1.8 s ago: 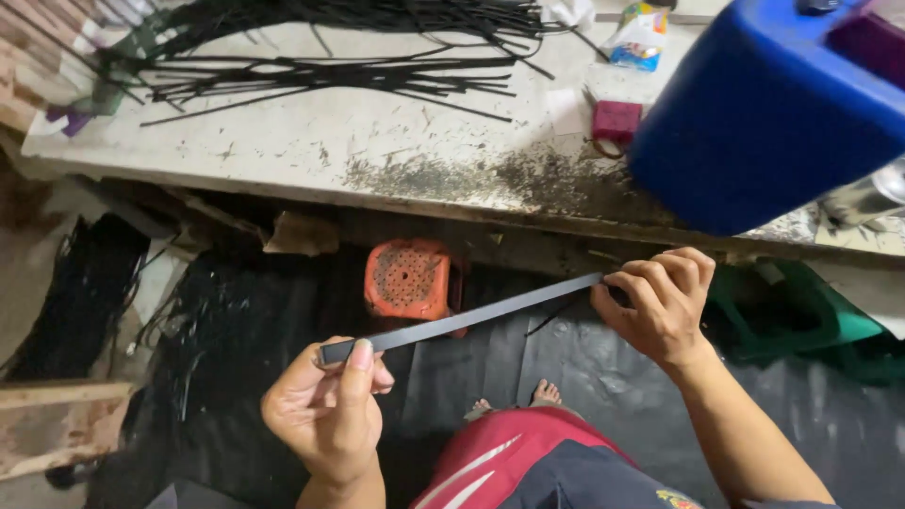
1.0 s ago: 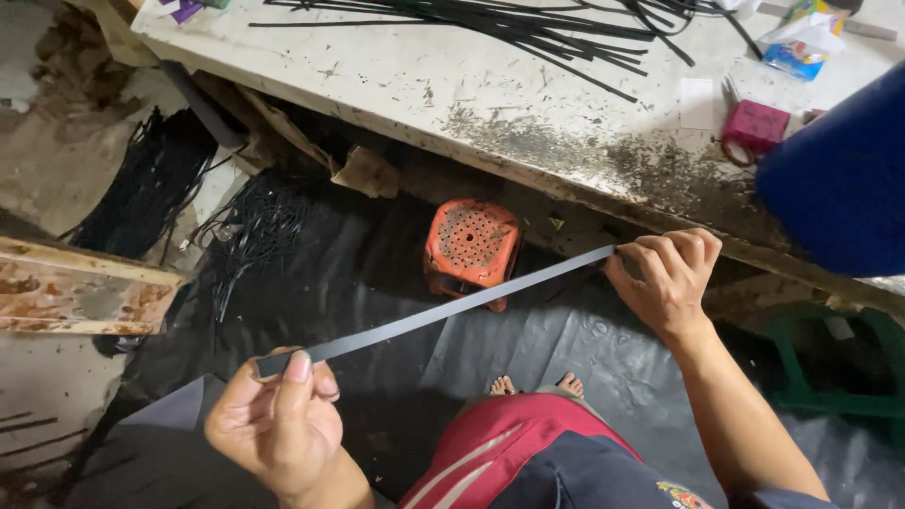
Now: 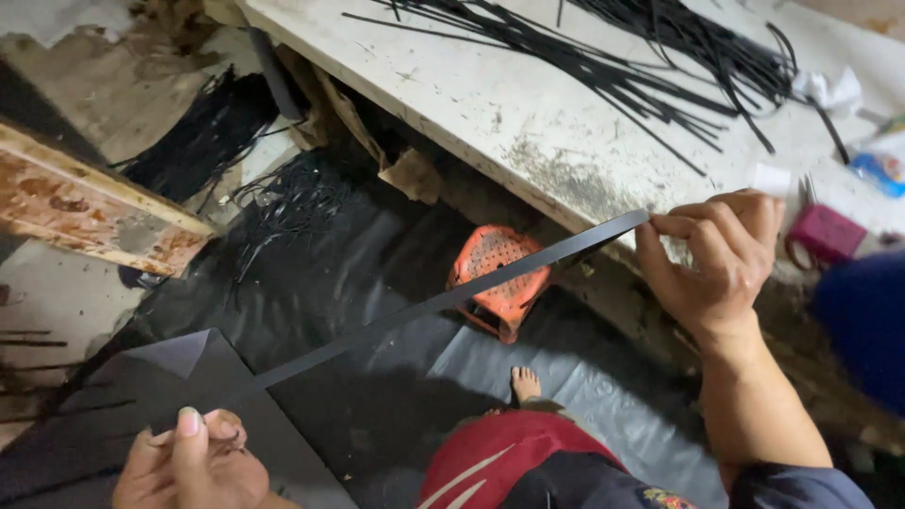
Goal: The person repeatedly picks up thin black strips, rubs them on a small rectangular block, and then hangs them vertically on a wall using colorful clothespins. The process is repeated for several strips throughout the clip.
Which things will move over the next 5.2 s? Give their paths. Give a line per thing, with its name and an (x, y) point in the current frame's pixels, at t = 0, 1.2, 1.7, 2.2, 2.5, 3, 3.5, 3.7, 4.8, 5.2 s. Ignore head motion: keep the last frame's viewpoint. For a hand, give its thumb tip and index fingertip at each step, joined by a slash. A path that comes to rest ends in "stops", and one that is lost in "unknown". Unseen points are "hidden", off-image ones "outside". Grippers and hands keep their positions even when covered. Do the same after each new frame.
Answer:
wide flat black strip: (474, 287) (491, 153) (503, 80) outside outside hidden hidden hidden hidden hidden
left hand: (187, 412)/(206, 436) (342, 344)/(323, 328) (326, 252)/(323, 243) outside unknown
right hand: (647, 208)/(668, 239) (490, 62)/(500, 82) (479, 41)/(487, 62) outside outside outside outside outside unknown

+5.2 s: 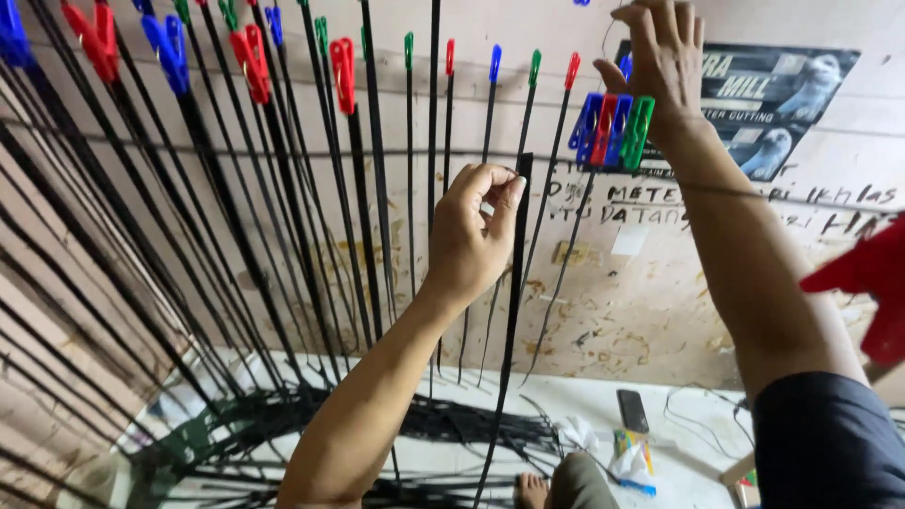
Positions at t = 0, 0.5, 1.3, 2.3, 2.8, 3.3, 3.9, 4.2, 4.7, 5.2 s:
wide flat black strip: (512, 318) (500, 244) (513, 200) (507, 184) (515, 182) (511, 188) (483, 215) (482, 221) (487, 177) (469, 320)
blue clothespin: (581, 3) outside outside outside outside outside outside outside outside hidden
left hand: (517, 185)/(517, 194) (519, 99)/(518, 104) (521, 40)/(526, 44) (525, 17)/(529, 18) (527, 16)/(530, 15) (510, 59)/(507, 44) (491, 125)/(486, 103) (490, 140)/(483, 116) (489, 181)/(481, 160) (523, 354)/(523, 325)
right hand: (600, 59)/(621, 19) (570, 10)/outside outside outside outside outside outside outside (520, 69)/(529, 51) (528, 278)/(530, 261)

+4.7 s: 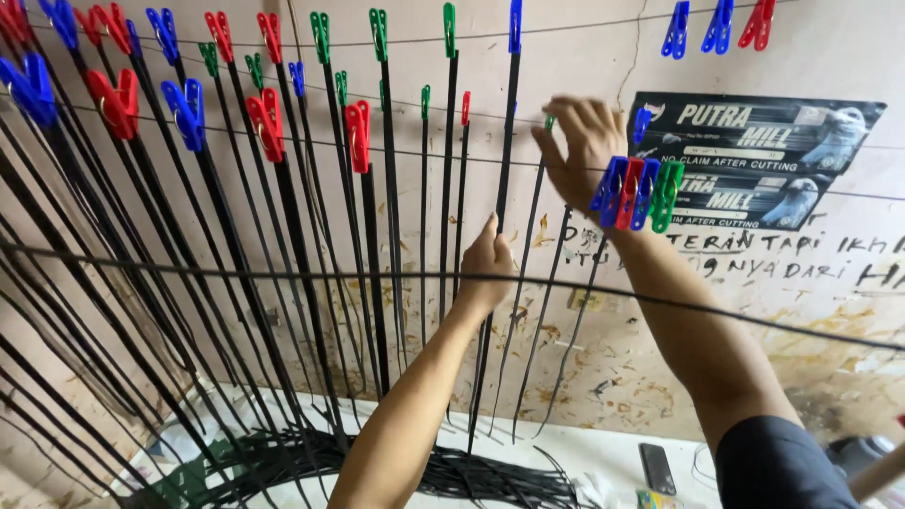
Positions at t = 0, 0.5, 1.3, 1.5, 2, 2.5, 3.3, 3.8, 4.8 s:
wide flat black strip: (498, 233) (475, 399) (475, 399) (475, 399) (475, 399) hidden hidden hidden hidden
left hand: (500, 237)/(492, 213) (536, 438)/(536, 402) outside outside outside outside outside outside outside
right hand: (534, 127)/(543, 109) (542, 351)/(544, 333) outside outside outside outside outside outside outside

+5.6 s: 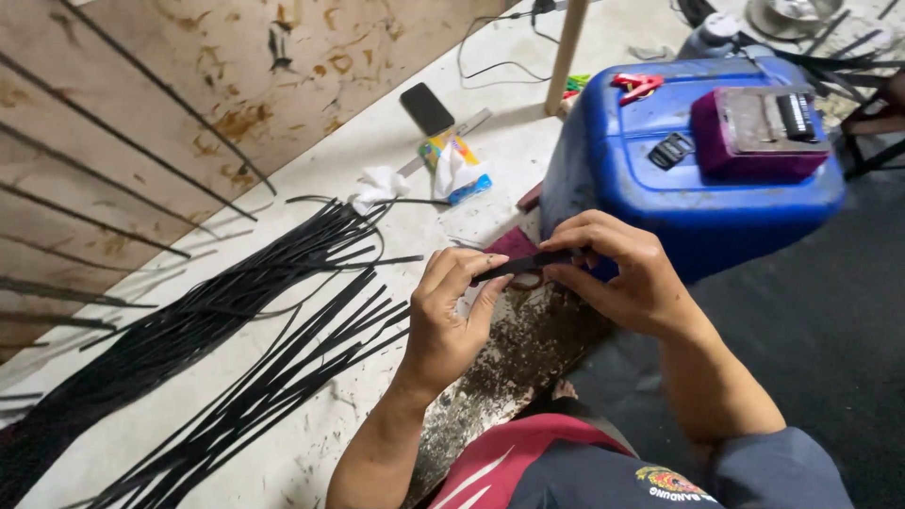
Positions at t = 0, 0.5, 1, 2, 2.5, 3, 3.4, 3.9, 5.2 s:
thin black strip: (506, 267) (904, 73) outside outside outside outside outside outside outside
left hand: (507, 273)/(508, 258) (687, 160)/(689, 157) (760, 100)/(758, 115) (735, 107)/(741, 102) (739, 113)/(744, 108) (768, 119)/(770, 113) stops
right hand: (546, 265)/(543, 245) (747, 156)/(741, 152) (852, 91)/(828, 101) (797, 100)/(796, 103) (809, 100)/(807, 106) (838, 104)/(834, 110) (840, 100)/(829, 113) (831, 97)/(819, 110) (861, 93)/(858, 103)

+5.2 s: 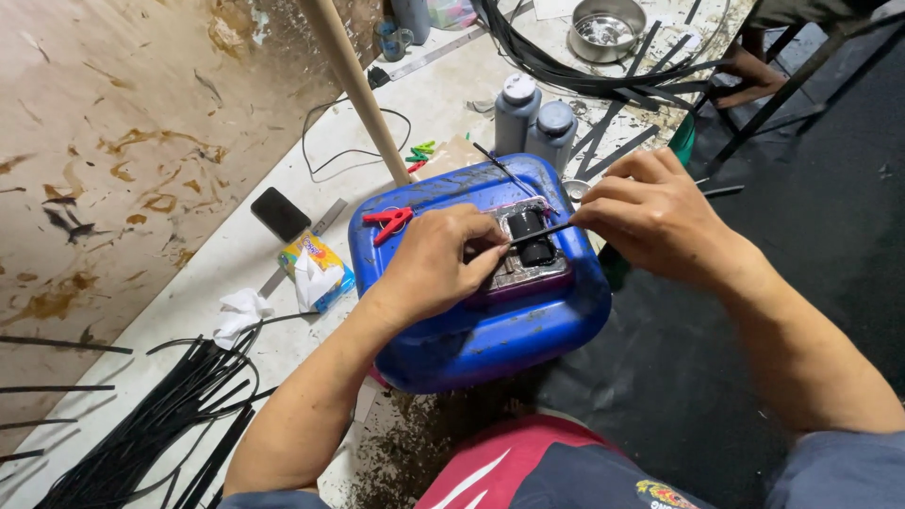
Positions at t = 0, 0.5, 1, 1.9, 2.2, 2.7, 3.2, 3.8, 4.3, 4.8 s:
right hand: (572, 217)/(577, 223) (566, 222)/(571, 224) (552, 225)/(559, 231) (549, 226)/(559, 231) (580, 219)/(594, 224) (572, 224)/(584, 230) (561, 225)/(576, 231) (563, 229)/(578, 229) (555, 232)/(569, 230) (546, 230)/(558, 228)

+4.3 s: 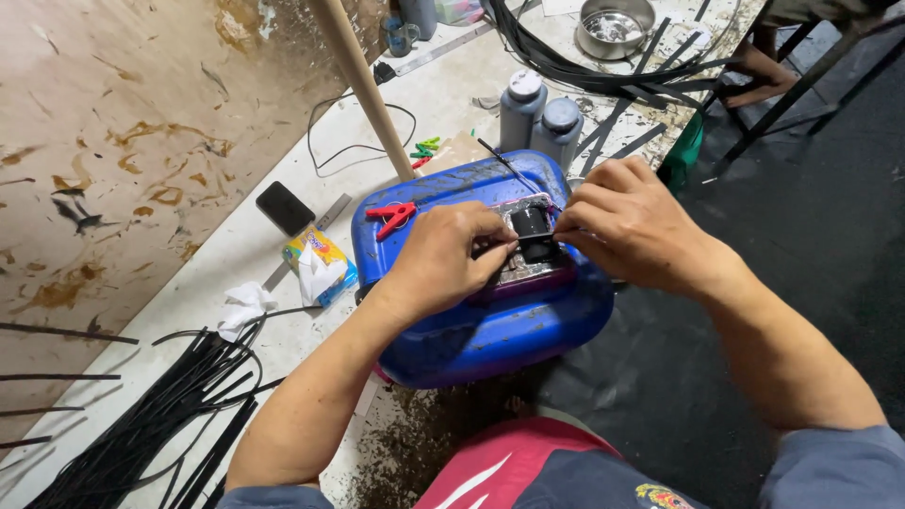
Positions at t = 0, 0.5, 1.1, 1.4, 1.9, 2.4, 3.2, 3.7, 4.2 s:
thin black strip: (534, 236) (531, 237) (559, 227) (573, 226) (598, 217) (553, 222) (524, 234) (534, 231) (534, 233)
left hand: (509, 250)/(510, 242) (508, 249)/(510, 244) (508, 244)/(508, 244) (508, 248)/(512, 248) (523, 247)/(526, 246) (495, 246)/(496, 243) (481, 247)/(487, 247) (494, 244)/(498, 244) (499, 244)/(503, 242)
right hand: (557, 229)/(571, 227) (548, 227)/(561, 225) (605, 226)/(614, 216) (629, 218)/(643, 207) (669, 197)/(694, 194) (610, 219)/(623, 216) (559, 234)/(568, 220) (569, 221)/(583, 217) (563, 223)/(572, 221)

